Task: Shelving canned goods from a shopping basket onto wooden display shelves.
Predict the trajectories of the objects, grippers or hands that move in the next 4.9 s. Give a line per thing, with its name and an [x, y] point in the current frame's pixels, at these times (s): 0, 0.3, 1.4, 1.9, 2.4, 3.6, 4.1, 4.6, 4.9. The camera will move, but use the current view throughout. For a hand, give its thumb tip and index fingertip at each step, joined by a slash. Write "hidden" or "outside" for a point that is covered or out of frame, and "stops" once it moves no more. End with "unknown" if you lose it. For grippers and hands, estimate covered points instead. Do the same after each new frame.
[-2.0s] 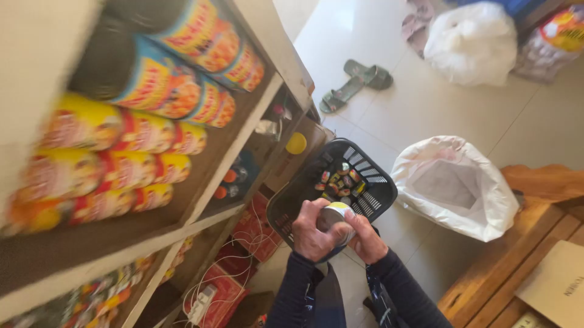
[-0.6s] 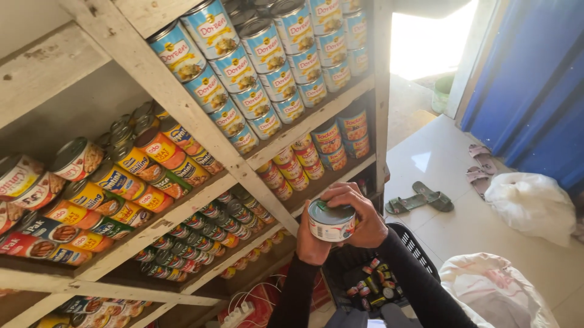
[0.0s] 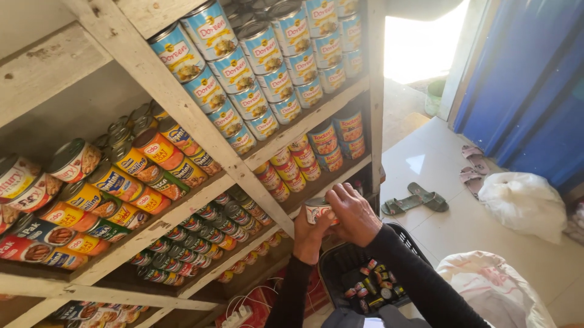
white and orange Century tuna can: [320, 212] [336, 211] [236, 183] [64, 168] [47, 152] [53, 148] [66, 145] [61, 145] [47, 155]
left hand: [328, 212]/[326, 199] [319, 207]/[332, 201] [228, 208]/[224, 201] [61, 192]/[54, 190] [36, 168]/[28, 164] [53, 174]/[38, 134] [74, 153]/[53, 139] [67, 155]/[44, 141] [13, 211]/outside
right hand: [328, 230]/[330, 199] [333, 227]/[334, 197] [284, 216]/[280, 170] [137, 199]/[122, 164] [69, 147]/[59, 139] [69, 179]/[46, 109] [71, 178]/[53, 98] [73, 177]/[53, 101] [99, 179]/[80, 114]

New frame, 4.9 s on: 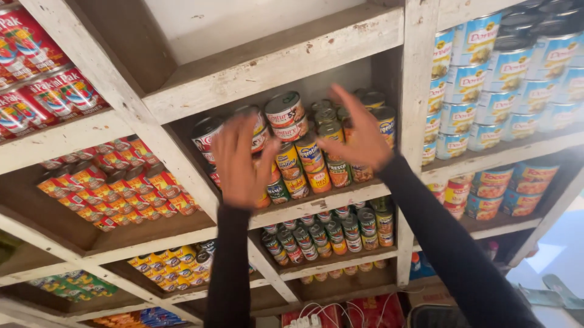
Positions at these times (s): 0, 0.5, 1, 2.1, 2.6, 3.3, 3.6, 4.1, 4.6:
white and orange Century tuna can: [285, 109] [285, 109] [285, 109] [280, 99] [281, 100] [269, 105] [269, 108] [277, 105] [276, 105]
left hand: [275, 143]/[253, 117] outside [341, 283]/[337, 279] [276, 110]/[266, 80] [276, 108]/[266, 83] [226, 112]/[223, 101] [237, 126]/[227, 93] [254, 133]/[250, 93] [255, 135]/[252, 97]
right hand: [320, 141]/[337, 85] outside [402, 290]/[395, 281] [283, 113]/[283, 72] [284, 113]/[286, 73] [275, 119]/[271, 111] [252, 128]/[245, 107] [256, 120]/[258, 93] [260, 119]/[267, 94]

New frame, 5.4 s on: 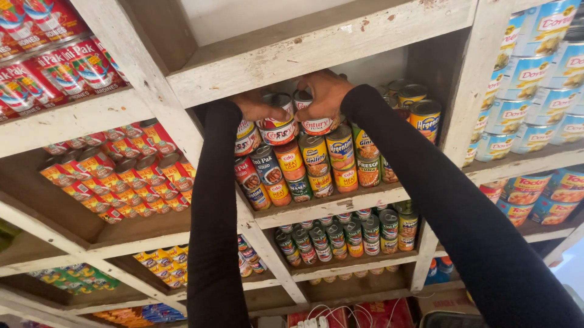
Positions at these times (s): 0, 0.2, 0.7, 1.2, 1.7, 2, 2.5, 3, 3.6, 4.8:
left hand: [284, 120]/[278, 83] [284, 119]/[278, 75] [282, 120]/[278, 83] [271, 91]/[254, 69] outside outside outside outside outside/[511, 317] [491, 327]/[492, 318]
right hand: [299, 120]/[303, 91] [299, 121]/[298, 86] [299, 123]/[290, 82] [312, 122]/[299, 78] outside outside outside outside outside outside

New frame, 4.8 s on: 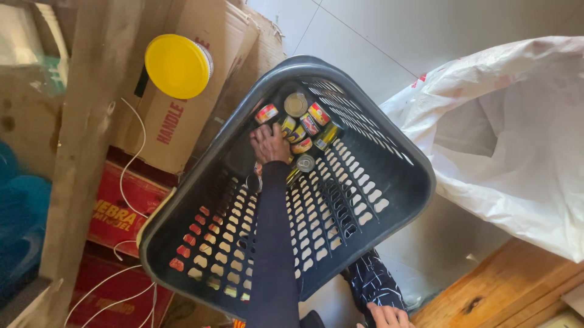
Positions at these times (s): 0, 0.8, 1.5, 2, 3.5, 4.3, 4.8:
small yellow can with red, white and blue label: hidden [319, 317] outside hidden hidden hidden hidden
left hand: [281, 137]/[274, 124] outside/[311, 310] outside unknown
right hand: [360, 319]/[370, 301] [334, 301]/[318, 282] outside unknown

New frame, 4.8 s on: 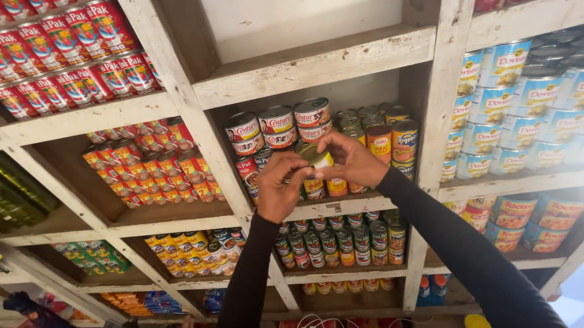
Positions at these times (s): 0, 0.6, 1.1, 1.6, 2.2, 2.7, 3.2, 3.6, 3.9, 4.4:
small yellow can with red, white and blue label: [318, 159] [317, 161] [320, 160] [302, 141] [261, 111] [243, 110] [239, 125] stops
left hand: [307, 171]/[302, 162] [313, 178]/[306, 152] [313, 179]/[305, 155] [294, 160]/[288, 141] [253, 127]/[249, 109] [242, 138]/[238, 122] [246, 149]/[238, 134] [357, 231]/[354, 219] outside outside
right hand: [319, 172]/[320, 153] [333, 155]/[325, 143] [330, 162]/[324, 148] [316, 156]/[306, 133] [265, 112]/[268, 105] [248, 105]/[253, 86] [250, 114]/[250, 107] [349, 216]/[345, 200] [427, 323]/[423, 320] outside

